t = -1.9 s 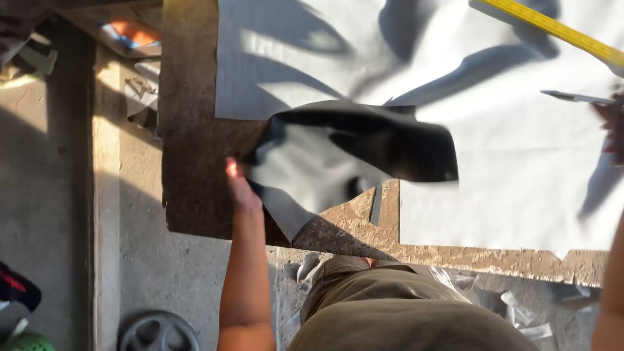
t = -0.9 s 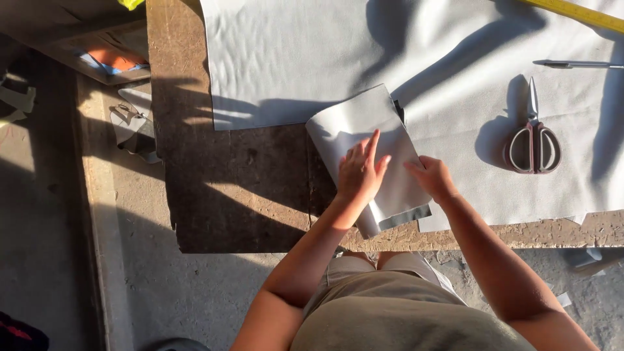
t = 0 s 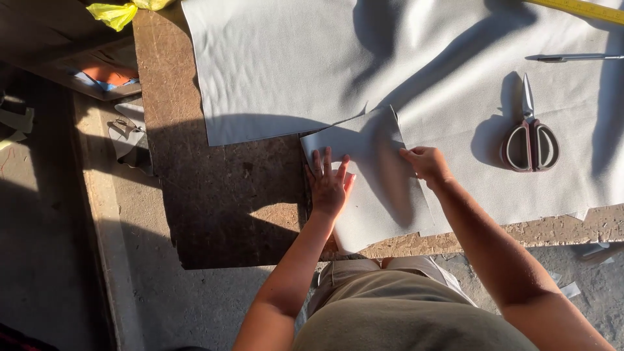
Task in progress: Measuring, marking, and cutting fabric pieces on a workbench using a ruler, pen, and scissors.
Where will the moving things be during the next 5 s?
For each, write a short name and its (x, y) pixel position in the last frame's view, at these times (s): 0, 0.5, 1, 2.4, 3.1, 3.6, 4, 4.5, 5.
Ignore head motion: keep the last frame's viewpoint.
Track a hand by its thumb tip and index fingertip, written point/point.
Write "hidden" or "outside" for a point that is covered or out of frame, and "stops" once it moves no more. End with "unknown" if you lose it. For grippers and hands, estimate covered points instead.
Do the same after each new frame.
small grey and black fabric piece: (366, 177) (389, 183) (403, 188) (432, 188) (427, 194) (453, 190) stops
scissors with maroon handles: (529, 129) (529, 129) (529, 129) (520, 222) (550, 230) (558, 216) (545, 216) (542, 221) (560, 215)
left hand: (353, 175)/(347, 157) (378, 179)/(371, 162) (464, 176)/(452, 168) (500, 199)/(497, 189) (496, 214)/(498, 202) (511, 199)/(523, 179) (513, 189)/(513, 178) (531, 193)/(532, 186) (534, 191)/(527, 192)
right hand: (403, 150)/(406, 156) (432, 170)/(438, 174) (459, 192)/(459, 195) (517, 206)/(505, 218) (540, 228)/(536, 227) (559, 208)/(543, 216) (552, 200)/(527, 210) (551, 209)/(540, 224) (562, 209)/(551, 223)

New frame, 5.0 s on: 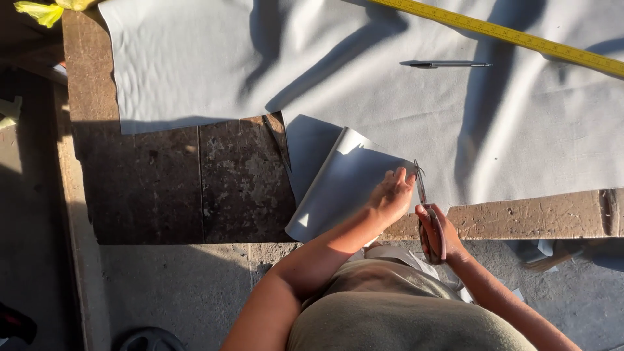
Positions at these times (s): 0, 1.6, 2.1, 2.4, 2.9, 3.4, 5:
scissors with maroon handles: (427, 213) (450, 159) (450, 157) (330, 150) (252, 179) stops
long yellow ruler: (512, 36) (472, 31) (474, 88) (476, 123) (478, 184) (505, 177) (529, 188)
ballpoint pen with black cap: (447, 64) (539, 46) (539, 103) (539, 134) (539, 182) (590, 157) outside
left hand: (409, 189)/(409, 191) (309, 151)/(297, 137) (461, 173)/(443, 138) (339, 166)/(333, 156) (302, 194)/(295, 187) (303, 204)/(281, 191) (299, 208)/(282, 204)
right hand: (417, 206)/(416, 219) (500, 60)/(521, 27) unknown

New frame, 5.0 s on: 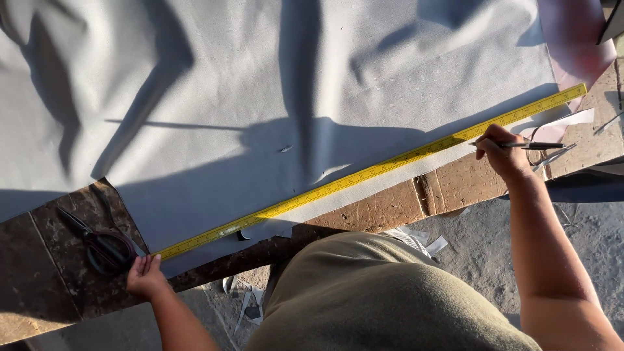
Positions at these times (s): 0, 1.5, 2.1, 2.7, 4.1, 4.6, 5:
long yellow ruler: (375, 171) (283, 124) (322, 108) (348, 103) (369, 114) (410, 229) (404, 236)
ballpoint pen with black cap: (519, 145) (397, 101) (274, 119) (386, 110) (407, 127) (442, 306) (433, 307)
left hand: (156, 255)/(138, 256) (128, 193)/(105, 186) (127, 193)/(98, 190) (124, 196)/(102, 193) (276, 148)/(273, 133) (383, 163)/(382, 128) (379, 157)/(361, 112)
right hand: (483, 145)/(480, 149) (384, 82)/(381, 71) (251, 122)/(250, 128) (346, 103)/(342, 98) (378, 101)/(382, 99) (426, 269)/(436, 274) (416, 270)/(425, 276)

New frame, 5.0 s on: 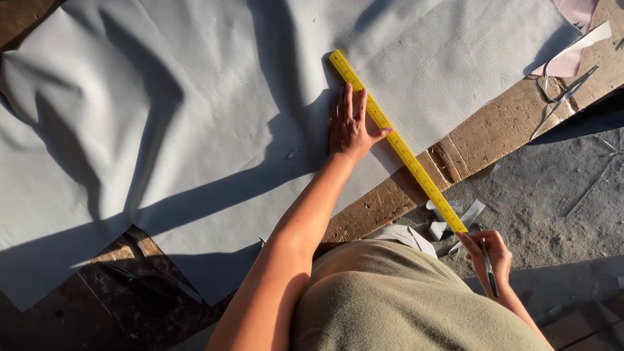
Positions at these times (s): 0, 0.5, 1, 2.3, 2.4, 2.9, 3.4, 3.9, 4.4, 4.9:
long yellow ruler: (439, 203) (426, 186) (416, 169) (321, 253) (304, 263) (315, 272) (294, 275) (287, 263) (288, 257) (271, 265)
ballpoint pen with black cap: (488, 268) (452, 109) (404, 76) (398, 302) (379, 318) (387, 328) (369, 274) (278, 191) (238, 144) (377, 242)
left hand: (393, 130)/(363, 89) (394, 134)/(361, 90) (392, 131)/(361, 88) (260, 206)/(230, 183) (260, 214)/(229, 187) (261, 224)/(239, 193) (265, 220)/(230, 189) (266, 221)/(231, 188) (269, 220)/(237, 185) (236, 228)/(210, 201)
right hand: (461, 235)/(472, 239) (411, 110)/(410, 109) (380, 82)/(380, 85) (379, 283)/(386, 288) (374, 308)/(373, 313) (369, 316)/(378, 322) (342, 264)/(343, 272) (261, 190)/(259, 190) (221, 154)/(218, 154) (361, 223)/(368, 229)

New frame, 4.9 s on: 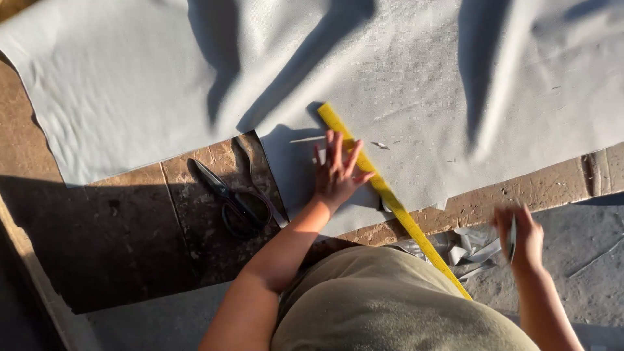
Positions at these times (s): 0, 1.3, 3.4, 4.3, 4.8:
long yellow ruler: (409, 224) (523, 118) (473, 71) (483, 67) (501, 63)
ballpoint pen with black cap: (512, 237) outside outside (328, 107) outside
left hand: (374, 176)/(361, 139) (345, 177)/(309, 183) (315, 129)/(273, 140) (323, 129)/(283, 137) (312, 129)/(274, 140)
right hand: (500, 214)/(498, 223) (622, 72)/outside outside (315, 120)/(312, 118) outside/(621, 13)

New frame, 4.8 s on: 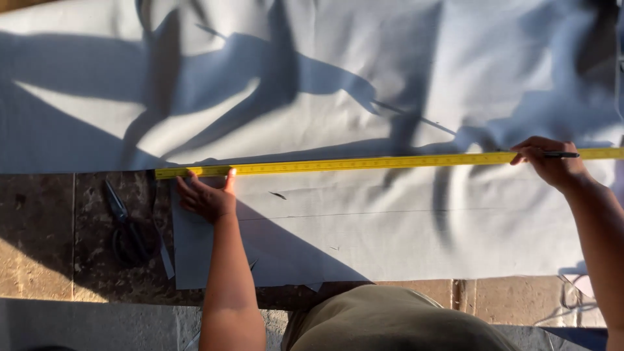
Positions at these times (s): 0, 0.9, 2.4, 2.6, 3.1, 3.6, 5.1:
scissors with maroon handles: (125, 226) (143, 261) (348, 335) (346, 328) (343, 291) (347, 270) (292, 250)
long yellow ruler: (414, 161) (538, 102) (538, 102) (538, 102) (538, 102) (538, 102) hidden
ballpoint pen with black cap: (544, 153) (455, 140) stops
left hand: (232, 170)/(189, 172) (173, 260)/(154, 278) (339, 277)/(342, 276) (339, 281)/(337, 284) (338, 290)/(334, 293) (333, 276)/(331, 281) (328, 284)/(327, 274)
right hand: (525, 148)/(513, 152) (469, 149)/(462, 138) (341, 316)/(339, 326) (341, 312)/(339, 324) (338, 271)/(340, 275) (340, 256)/(343, 262) (295, 261)/(301, 249)

